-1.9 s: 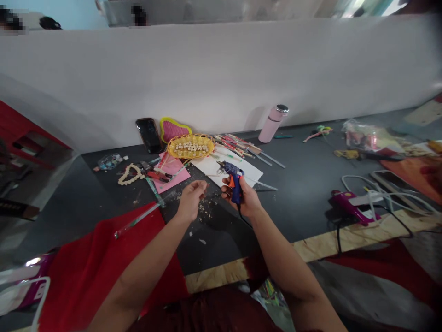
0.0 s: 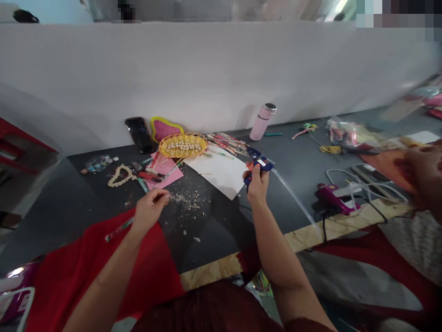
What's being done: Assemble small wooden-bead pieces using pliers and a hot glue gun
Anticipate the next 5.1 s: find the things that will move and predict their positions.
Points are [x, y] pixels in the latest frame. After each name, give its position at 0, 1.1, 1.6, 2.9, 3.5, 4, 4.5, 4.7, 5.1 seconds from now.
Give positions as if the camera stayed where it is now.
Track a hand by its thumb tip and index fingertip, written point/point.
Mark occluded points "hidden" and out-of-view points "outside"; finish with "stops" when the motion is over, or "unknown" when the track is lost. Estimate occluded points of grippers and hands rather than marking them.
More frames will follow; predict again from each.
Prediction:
blue hot glue gun: [259, 162] [232, 168] [231, 170] [206, 184] [204, 187] stops
left hand: [168, 196]/[168, 195] [159, 201]/[161, 197] [180, 202]/[184, 198] [174, 191]/[174, 189] stops
right hand: [257, 166]/[253, 163] [231, 171]/[229, 171] [232, 172]/[229, 173] [212, 188]/[204, 192] [209, 191]/[202, 195] stops

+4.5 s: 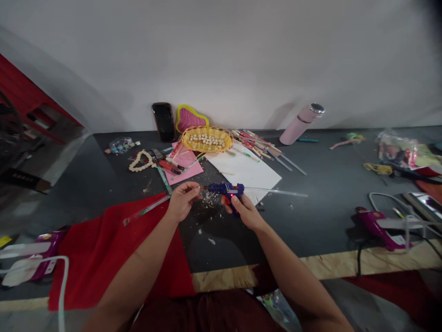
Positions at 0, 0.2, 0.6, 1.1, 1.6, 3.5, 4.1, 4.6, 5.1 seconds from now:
blue hot glue gun: [229, 192] [229, 192] [228, 192] [229, 191] [229, 192] [254, 177] stops
small wooden-bead piece: [200, 188] [200, 188] [201, 188] [201, 189] [201, 189] [201, 189] [205, 191] [210, 194] [210, 195]
left hand: [199, 190]/[198, 186] [199, 190]/[198, 187] [199, 190]/[198, 187] [199, 190]/[198, 187] [200, 190]/[198, 187] [199, 189]/[198, 186] [204, 193]/[202, 188] [210, 197]/[209, 194] [209, 198]/[208, 195]
right hand: [234, 196]/[225, 200] [234, 196]/[226, 200] [233, 196]/[226, 201] [233, 196]/[227, 200] [233, 197]/[227, 200] [222, 197]/[216, 195] [216, 194]/[214, 196] stops

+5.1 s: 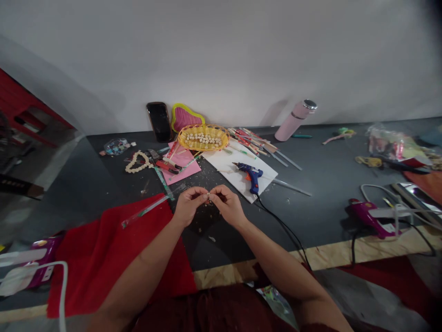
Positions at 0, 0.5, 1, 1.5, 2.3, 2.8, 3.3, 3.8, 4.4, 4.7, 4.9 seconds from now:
blue hot glue gun: [252, 173] [252, 173] [252, 173] [252, 173] [257, 166] [227, 182] [222, 185] [222, 186] [223, 185] [237, 175] [255, 170]
small wooden-bead piece: [209, 194] [208, 194] [209, 194] [204, 190] [200, 187] stops
left hand: [208, 196]/[207, 194] [208, 197]/[207, 193] [209, 197]/[208, 194] [203, 190]/[202, 189] [198, 188]/[198, 186] stops
right hand: [212, 194]/[210, 196] [213, 195]/[210, 198] [213, 194]/[212, 197] [242, 178]/[243, 177] [261, 171]/[255, 173] [232, 192]/[225, 194] [227, 196]/[222, 200] [226, 196]/[222, 200] [226, 196]/[222, 199] [241, 179]/[234, 181] [255, 171]/[251, 179]

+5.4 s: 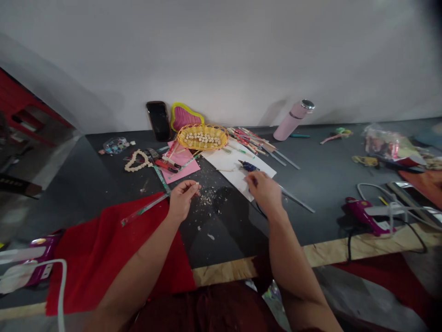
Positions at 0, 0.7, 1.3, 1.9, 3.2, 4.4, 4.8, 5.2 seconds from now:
small wooden-bead piece: [198, 185] [203, 188] [210, 193] [210, 194] [210, 196] [211, 196] [205, 191] [190, 184]
left hand: [197, 186]/[196, 184] [202, 189]/[201, 187] [209, 195]/[209, 194] [210, 195]/[209, 195] [209, 198]/[208, 196] [208, 197]/[210, 195] [204, 190]/[204, 191] [189, 183]/[190, 183]
right hand: [243, 182]/[242, 184] [216, 197]/[214, 199] [213, 194]/[213, 197] [213, 195]/[211, 195] [213, 198]/[211, 199] [216, 197]/[212, 196] [216, 196]/[211, 193] unknown

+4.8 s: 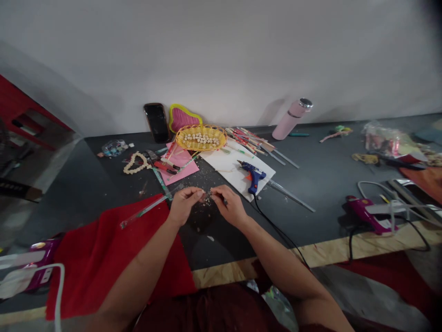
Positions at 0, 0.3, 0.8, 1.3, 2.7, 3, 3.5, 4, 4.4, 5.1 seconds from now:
blue hot glue gun: [253, 172] [253, 172] [254, 173] hidden [222, 186] [222, 186] [249, 173] [250, 177] stops
small wooden-bead piece: [204, 192] [189, 185] [193, 187] [193, 187] [193, 187] [192, 186] [191, 186] [192, 186] [192, 186] [206, 196]
left hand: [203, 192]/[203, 192] [187, 185]/[188, 184] [192, 187]/[193, 187] [193, 189]/[193, 189] [191, 188]/[191, 189] [191, 187]/[191, 187] [190, 186]/[191, 186] [190, 186]/[191, 187] [190, 186]/[191, 186] [206, 197]/[207, 198]

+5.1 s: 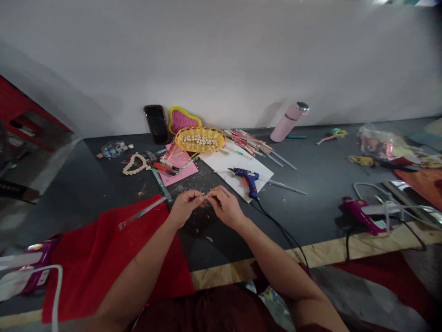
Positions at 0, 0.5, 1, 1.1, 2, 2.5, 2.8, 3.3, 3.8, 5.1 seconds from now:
left hand: [205, 198]/[206, 199] [203, 197]/[205, 199] [205, 197]/[206, 199] [205, 197]/[206, 198] [198, 197]/[199, 198] [205, 202]/[205, 206] [205, 199]/[207, 202] [203, 199]/[207, 199] [205, 201]/[207, 203] [198, 193]/[198, 194]

